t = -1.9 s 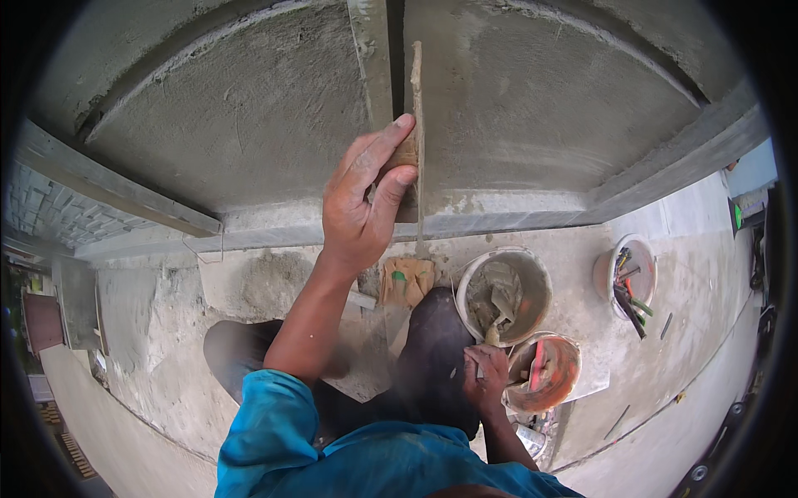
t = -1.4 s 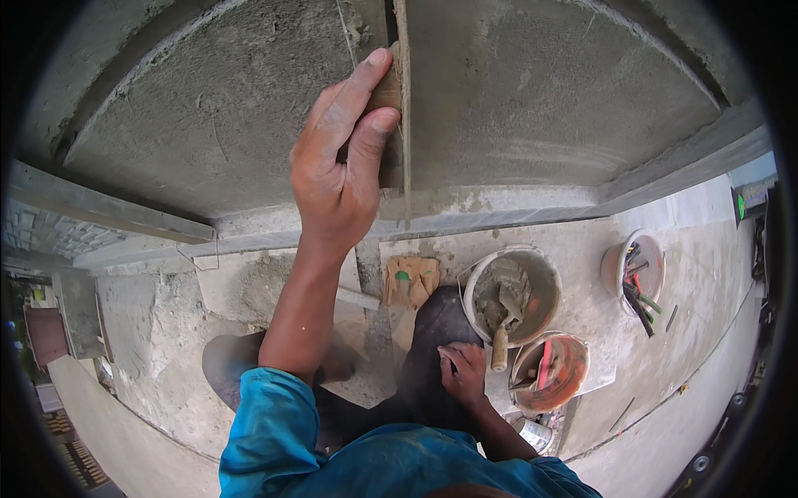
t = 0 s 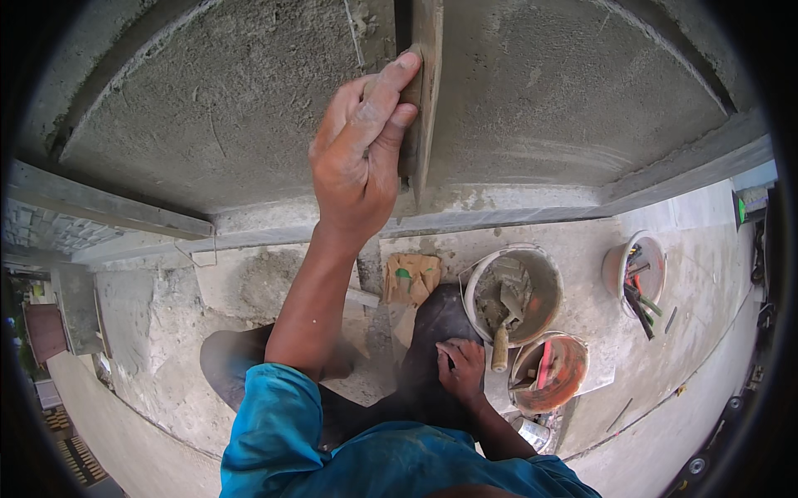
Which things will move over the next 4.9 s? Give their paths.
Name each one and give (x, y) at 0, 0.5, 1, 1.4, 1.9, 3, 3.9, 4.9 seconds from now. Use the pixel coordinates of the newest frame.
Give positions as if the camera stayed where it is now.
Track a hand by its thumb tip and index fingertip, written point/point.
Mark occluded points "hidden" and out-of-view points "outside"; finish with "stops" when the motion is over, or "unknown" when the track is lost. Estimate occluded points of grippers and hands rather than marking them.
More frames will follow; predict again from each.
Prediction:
wooden plastering float: (426, 92) (424, 123) (414, 107) (415, 130) (413, 152) (362, 271) (520, 357) (534, 370)
left hand: (409, 110)/(413, 63) (409, 142)/(412, 104) (401, 121)/(401, 76) (404, 145)/(404, 108) (402, 168)/(406, 138) (332, 268)/(349, 259) (517, 342)/(528, 347) (542, 357)/(540, 360)
right hand: (442, 352)/(441, 346) (442, 351)/(440, 346) (443, 351)/(441, 345) (443, 352)/(441, 345) (442, 351)/(440, 344) (459, 322)/(459, 306) (552, 368)/(560, 364) (567, 396)/(571, 394)

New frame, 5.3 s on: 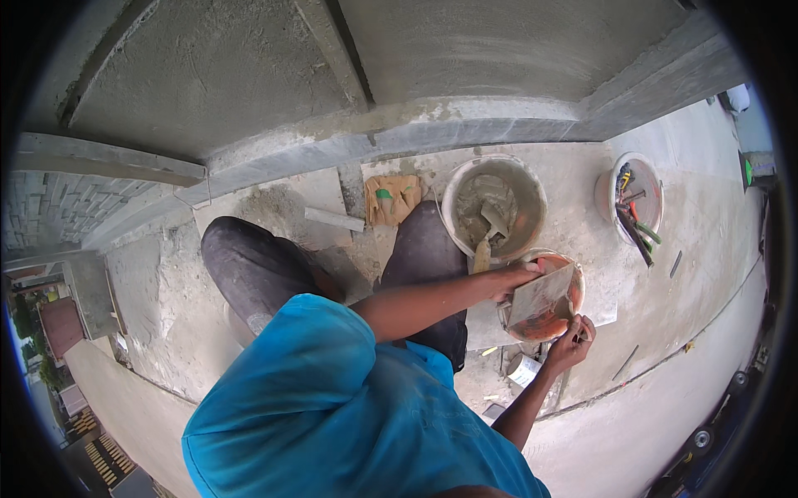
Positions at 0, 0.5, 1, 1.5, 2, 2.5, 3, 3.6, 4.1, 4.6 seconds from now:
wooden plastering float: (541, 295) (399, 197) (374, 147) (378, 146) (379, 140) (379, 137) (375, 131) (370, 126) (361, 125) (356, 82)
wooden-handled brush: (577, 324) (519, 274) stops
left hand: (549, 274)/(549, 282) (393, 187)/(402, 173) (362, 136)/(366, 127) (365, 131)/(368, 122) (368, 127)/(371, 120) (366, 120)/(370, 113) (360, 110)/(366, 102) (349, 99)/(356, 91) (348, 116)/(346, 99) (349, 96)/(343, 72)
right hand: (576, 319)/(577, 319) (570, 287)/(584, 283) (432, 264)/(430, 254) stops

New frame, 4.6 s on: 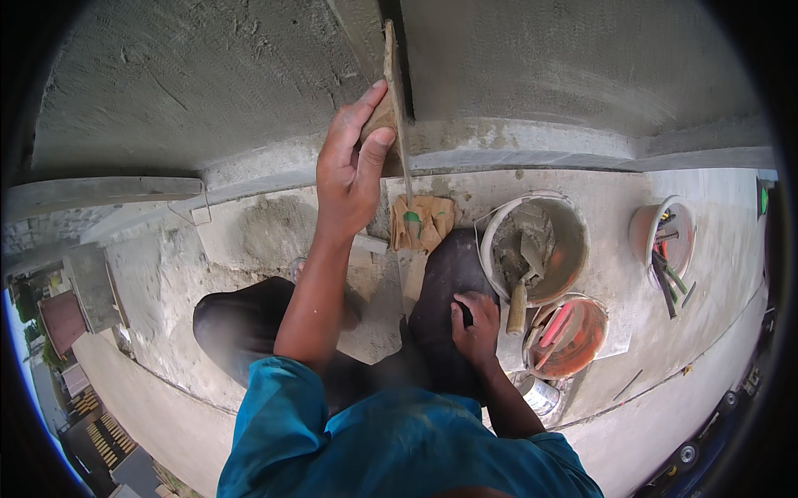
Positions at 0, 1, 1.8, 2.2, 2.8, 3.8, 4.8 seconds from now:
wooden plastering float: (397, 110) (409, 102) (412, 119) (413, 126) (401, 239) (422, 224) (413, 246)
left hand: (386, 131)/(376, 90) (401, 116)/(392, 75) (406, 135)/(400, 101) (405, 142)/(402, 111) (374, 225)/(394, 200) (371, 294)/(371, 270) (393, 270)/(381, 196)
right hand: (456, 306)/(458, 298) (455, 306)/(457, 297) (456, 307)/(458, 297) (455, 306)/(457, 297) (447, 279)/(446, 263) (442, 228)/(475, 198) (565, 325)/(577, 316)

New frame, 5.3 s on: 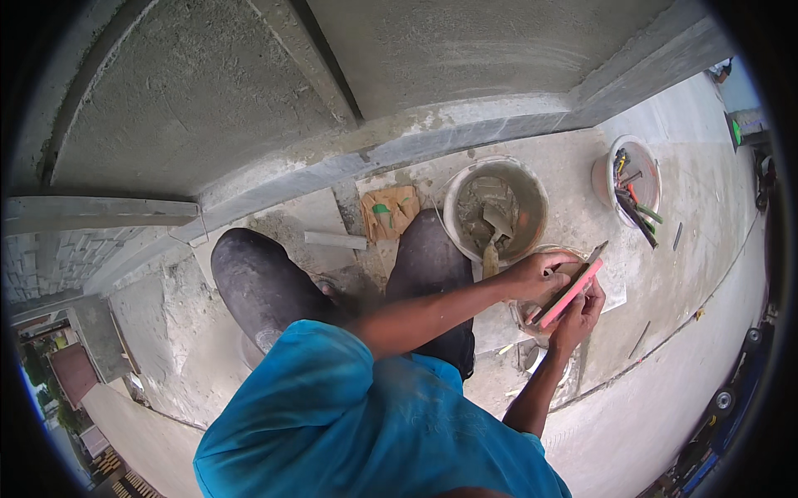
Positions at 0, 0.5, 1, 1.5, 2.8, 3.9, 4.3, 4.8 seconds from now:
wooden plastering float: (567, 284) (318, 212) (247, 234) stops
pink sponge float: (571, 293) (461, 97) outside (415, 10) (370, 14) (379, 49) (352, 38) (365, 44)
left hand: (566, 281)/(575, 258) (299, 220)/(311, 188) (233, 244)/(238, 215) (228, 246)/(236, 217) (229, 242)/(235, 218) (227, 238)/(235, 217) (229, 238)/(233, 217) (233, 240)/(235, 218)
right hand: (578, 288)/(588, 274) (478, 113)/(510, 80) outside (421, 13)/outside outside (379, 55)/(373, 35) (358, 29)/(348, 6) (370, 45)/(358, 18)

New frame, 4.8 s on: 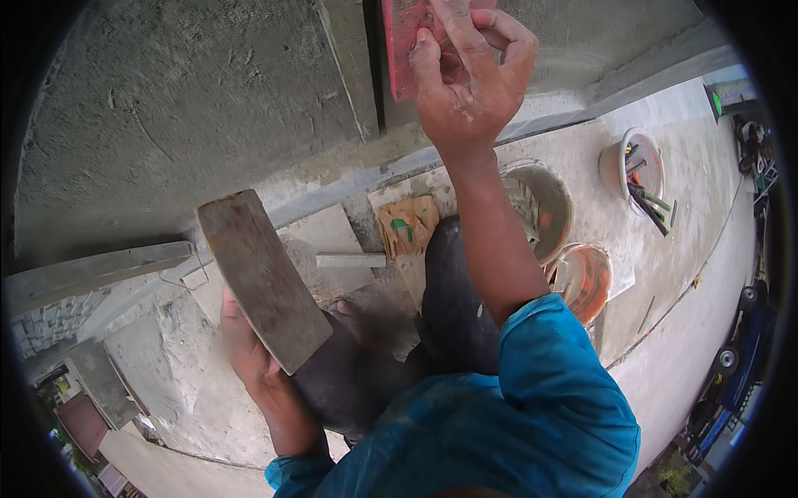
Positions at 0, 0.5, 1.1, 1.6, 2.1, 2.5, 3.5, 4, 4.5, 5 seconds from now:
pink sponge float: (434, 40) (445, 97) (449, 81) (433, 64) (434, 77) (421, 74) (418, 67) (412, 67) (421, 64) (434, 24)
left hand: (251, 288)/(248, 259) (251, 285)/(247, 256) (242, 286)/(248, 259) (246, 286)/(249, 261) (252, 291)/(248, 263) (252, 295)/(246, 265) (236, 302)/(240, 275) (230, 307)/(235, 281) (235, 303)/(239, 276) (248, 288)/(244, 261)
right hand: (431, 40)/(436, 6) (439, 100)/(431, 75) (441, 80)/(444, 56) (435, 65)/(420, 31) (433, 88)/(424, 56) (416, 87)/(418, 68) (415, 73)/(428, 57) (422, 65)/(430, 43) (415, 77)/(430, 61) (421, 28)/(435, 10)

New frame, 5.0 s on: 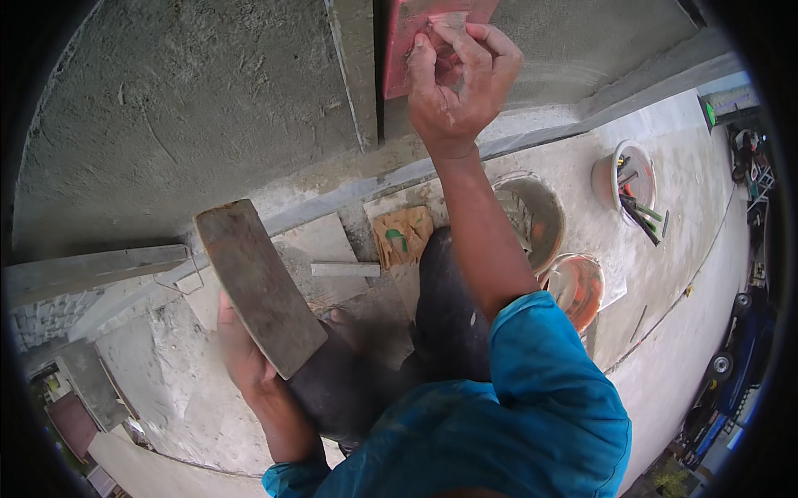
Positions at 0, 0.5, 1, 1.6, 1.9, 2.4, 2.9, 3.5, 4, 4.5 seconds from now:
wooden plastering float: (259, 288) (263, 283) (261, 291) (259, 292) (258, 292) (259, 303) (256, 308) stops
pink sponge float: (434, 40) (434, 114) (443, 115) (415, 111) (464, 87) (441, 124) (431, 115) (428, 117) (431, 128) (438, 130)
left hand: (245, 295)/(241, 267) (251, 294)/(245, 264) (240, 310)/(241, 277) (240, 312)/(245, 280) (237, 312)/(243, 282) (238, 326)/(238, 293) (236, 333)/(239, 304) stops
right hand: (421, 44)/(436, 26) (428, 116)/(439, 103) (430, 128)/(466, 108) (403, 126)/(431, 106) (456, 98)/(495, 86) (443, 146)/(406, 140) (433, 138)/(397, 132) (427, 140)/(392, 135) (428, 151)/(395, 145) (426, 153)/(398, 141)

